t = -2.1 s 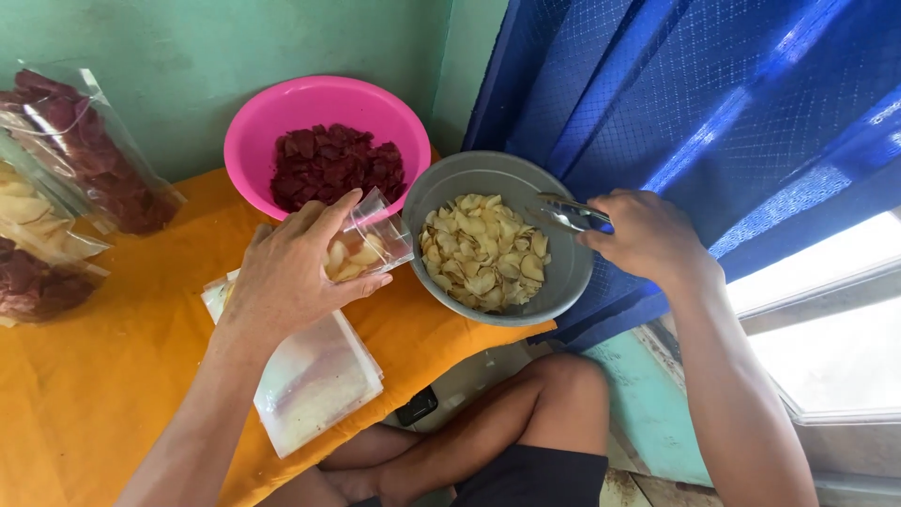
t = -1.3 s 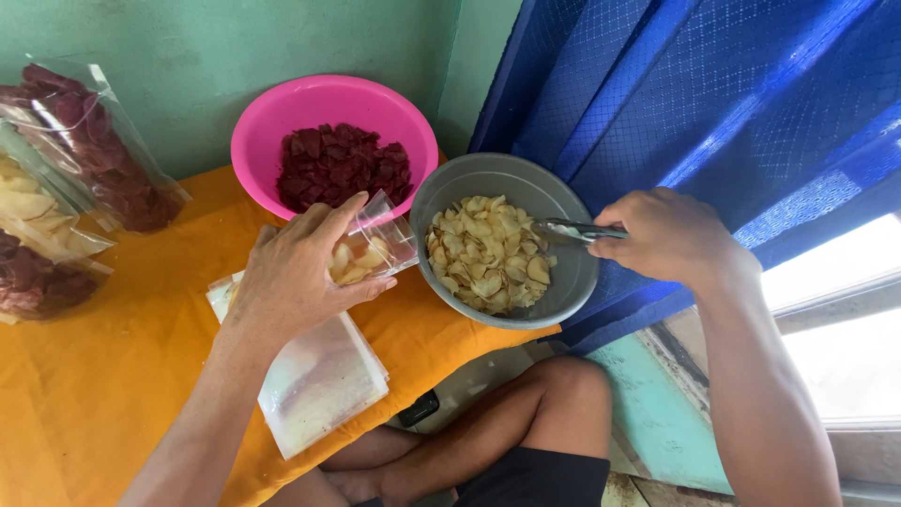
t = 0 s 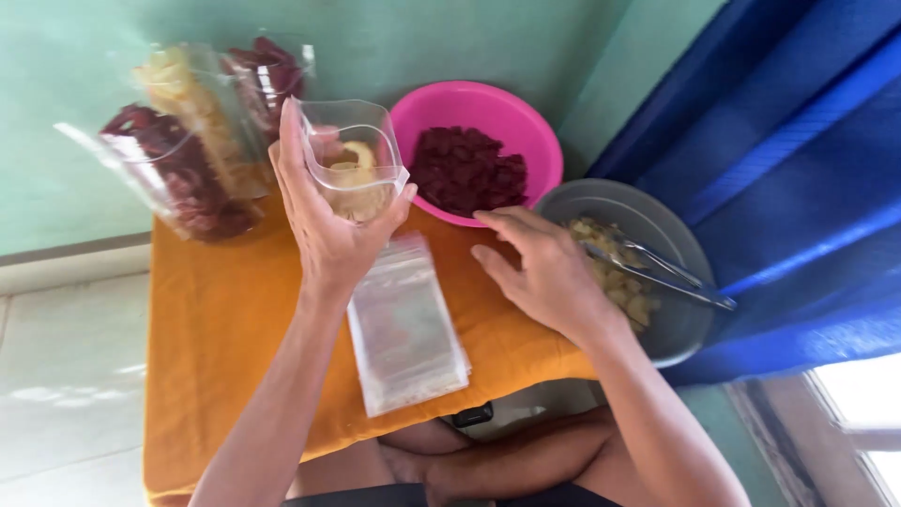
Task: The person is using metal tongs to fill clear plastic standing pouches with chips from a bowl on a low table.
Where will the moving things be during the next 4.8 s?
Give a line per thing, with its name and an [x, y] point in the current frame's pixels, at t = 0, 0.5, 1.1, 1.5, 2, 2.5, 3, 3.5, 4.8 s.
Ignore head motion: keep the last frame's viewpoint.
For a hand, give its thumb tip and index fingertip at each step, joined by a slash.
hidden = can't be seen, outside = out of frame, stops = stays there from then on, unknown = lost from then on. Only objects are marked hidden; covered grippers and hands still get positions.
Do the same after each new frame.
metal tongs: [662, 275] [662, 275] [662, 275] [662, 275] [662, 275] [662, 275] [662, 275] [662, 275] [693, 307]
clear pouch partly filled with yellow chips: [352, 169] [305, 154] [321, 180] [315, 173] [324, 169] [323, 170] [322, 172] [294, 189] [494, 274]
left hand: [420, 183]/[293, 102] [275, 182]/[231, 108] [301, 226]/[302, 219] [299, 233]/[303, 227] [311, 234]/[310, 230] [307, 235]/[307, 229] [306, 233]/[304, 226] [335, 228]/[278, 185] [488, 296]/[491, 206]
right hand: [478, 253]/[467, 216] [350, 192]/[334, 197] [353, 207]/[354, 208] [367, 214]/[367, 194] [381, 218]/[380, 195] [378, 217]/[379, 200] [377, 216]/[371, 196] [347, 213]/[338, 218] [725, 325]/[704, 292]

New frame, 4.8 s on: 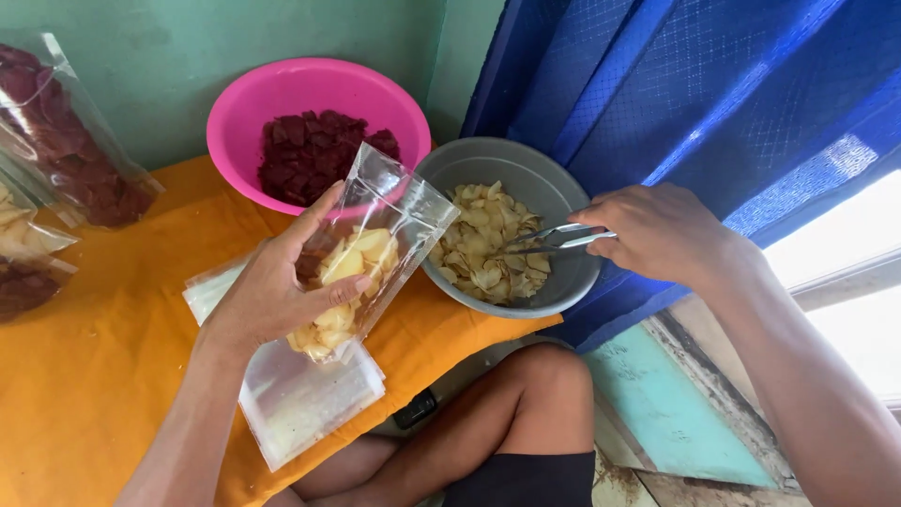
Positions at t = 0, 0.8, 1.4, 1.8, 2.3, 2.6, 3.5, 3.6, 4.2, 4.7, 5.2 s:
metal tongs: [580, 238] [566, 155] [577, 249] [594, 227] [594, 241] [564, 155] [508, 180] [518, 161] [592, 241] [559, 154] [593, 224]
clear pouch partly filled with yellow chips: [366, 261] [355, 245] [350, 231] [358, 239] stops
left hand: [364, 287]/[343, 189] [365, 285]/[331, 178] [367, 280]/[315, 182] [374, 283]/[328, 193] [374, 282]/[326, 185] [377, 281]/[329, 189] [375, 282]/[327, 187] [374, 282]/[330, 191] stops
right hand: [603, 246]/[580, 221] [590, 176]/[570, 109] [600, 264]/[581, 229] [618, 234]/[614, 223] [612, 251]/[604, 234] [599, 191]/[586, 150] [556, 200]/[544, 165] [554, 192]/[546, 152] [606, 257]/[608, 232] [601, 195]/[594, 148] [607, 242]/[618, 219]

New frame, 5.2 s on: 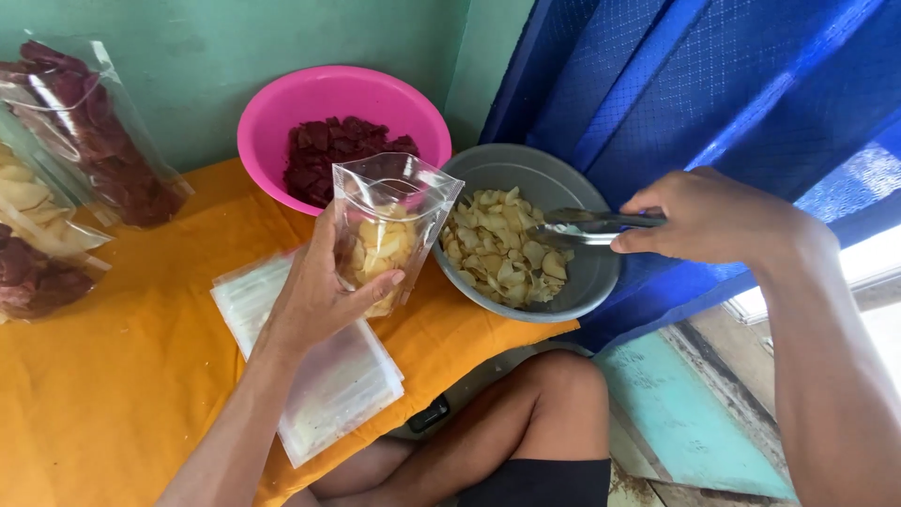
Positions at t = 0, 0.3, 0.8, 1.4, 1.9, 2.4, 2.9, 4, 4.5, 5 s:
metal tongs: [612, 228] [608, 249] [622, 236] [629, 195] [569, 137] [535, 214] [551, 223] stops
clear pouch partly filled with yellow chips: [387, 235] [384, 233] [384, 234] [383, 233] [394, 238] [344, 214] [133, 188] [148, 198] [139, 226] [71, 226]
left hand: [399, 282]/[359, 197] [397, 281]/[355, 193] [397, 282]/[356, 197] [397, 280]/[354, 196] [402, 284]/[360, 200] [369, 264]/[299, 178] [67, 235]/[45, 187] [166, 266]/[145, 240] [144, 240]/[89, 128] [143, 244]/[72, 160]
right hand: [627, 246]/[639, 223] [625, 263]/[629, 237] [637, 253]/[658, 215] [641, 217]/[658, 187] [594, 178]/[593, 126] [497, 222]/[489, 188] [207, 201]/[198, 207] [237, 228]/[238, 223] [220, 237]/[222, 238] [217, 245]/[189, 224]

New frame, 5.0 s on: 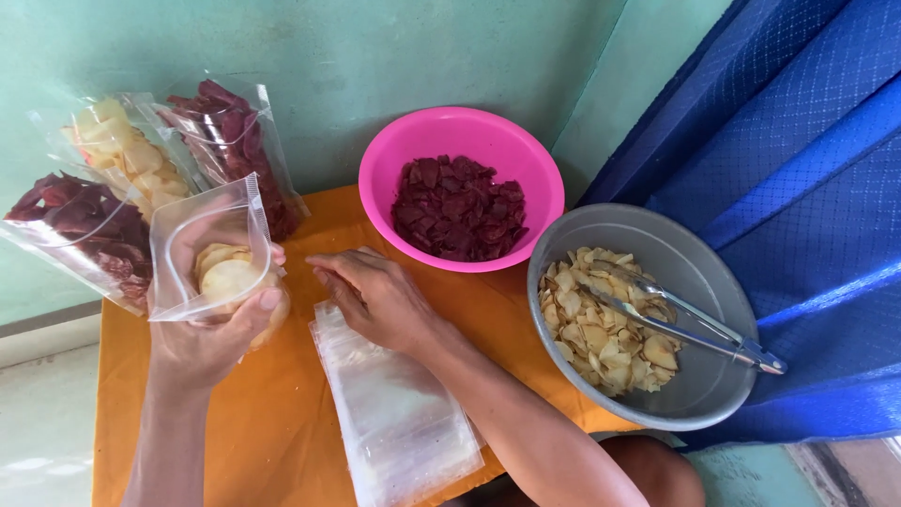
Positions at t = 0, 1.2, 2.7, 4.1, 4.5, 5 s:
metal tongs: [683, 318] [701, 296] [741, 352] [721, 353] [710, 355] [706, 357]
clear pouch partly filled with yellow chips: [222, 268] [334, 283] [469, 317] [444, 309] [445, 310] [457, 316]
left hand: [278, 290]/[235, 204] [348, 327]/[317, 227] [501, 344]/[509, 264] [470, 341]/[478, 264] [467, 343]/[477, 267] [482, 347]/[493, 269]
right hand: [331, 284]/[312, 262] [724, 321]/[698, 264] [764, 372]/[739, 329] [744, 380]/[728, 327] [734, 370]/[721, 336] [723, 373]/[714, 346]

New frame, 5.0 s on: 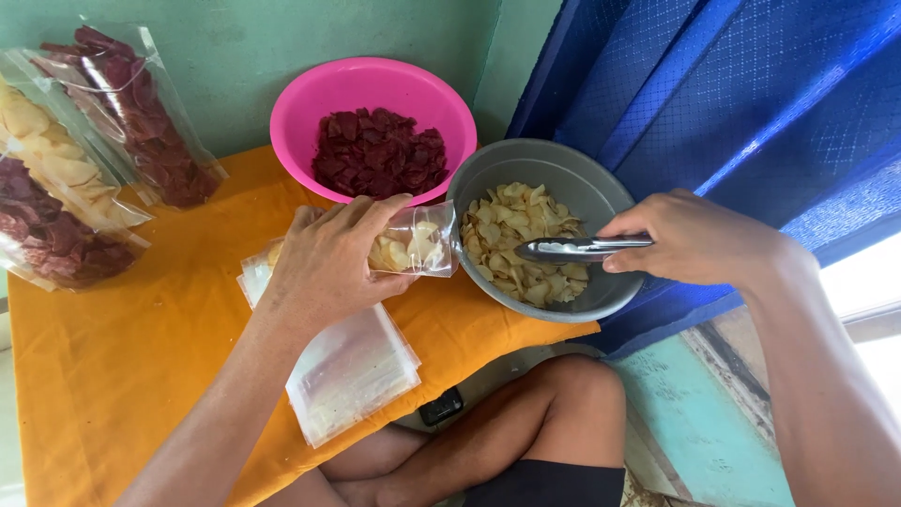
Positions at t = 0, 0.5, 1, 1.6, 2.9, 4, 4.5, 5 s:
metal tongs: [598, 249] [533, 221] [590, 176] [613, 188] [568, 201] [552, 221] stops
clear pouch partly filled with yellow chips: [377, 245] [384, 242] [348, 221] [366, 222] [352, 210] [158, 184] [198, 182] [183, 182]
left hand: [406, 273]/[405, 195] [417, 274]/[411, 192] [388, 240]/[372, 168] [407, 241]/[394, 173] [397, 235]/[359, 150] [191, 200]/[111, 146] [180, 210]/[169, 211] [159, 215]/[160, 218]
right hand: [614, 261]/[609, 244] [536, 243]/[516, 204] [604, 204]/[603, 155] [631, 203]/[629, 195] [585, 228]/[581, 194] [197, 255]/[213, 172] [211, 241]/[237, 162] [237, 206]/[228, 209]

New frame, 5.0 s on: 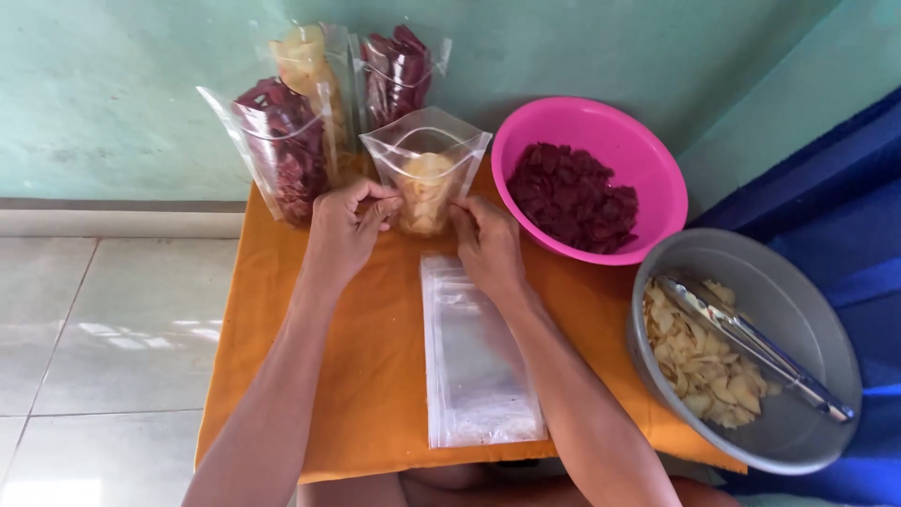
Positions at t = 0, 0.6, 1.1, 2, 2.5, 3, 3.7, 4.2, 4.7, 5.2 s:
metal tongs: [753, 345] [753, 345] [753, 345] [753, 345] [753, 345] [753, 345] [833, 341] [853, 322] [850, 297] [826, 251]
clear pouch partly filled with yellow chips: [425, 176] [420, 182] [427, 171] [422, 187] [407, 182] [422, 174] [618, 256] [614, 275] [605, 276] [601, 282]
left hand: [399, 198]/[395, 199] [386, 201]/[393, 203] [388, 202]/[391, 207] [446, 243]/[416, 193] [439, 235]/[411, 203] [455, 218]/[402, 172] [632, 323]/[607, 231] [626, 335]/[606, 249] [608, 330]/[594, 253] [598, 333]/[591, 244]
right hand: [454, 211]/[446, 210] [453, 210]/[450, 217] [455, 209]/[453, 219] [447, 208]/[445, 218] [452, 208]/[443, 184] [642, 245]/[632, 215] [828, 371]/[825, 338] [845, 345]/[828, 303] [855, 319]/[836, 293] [893, 286]/[858, 237]

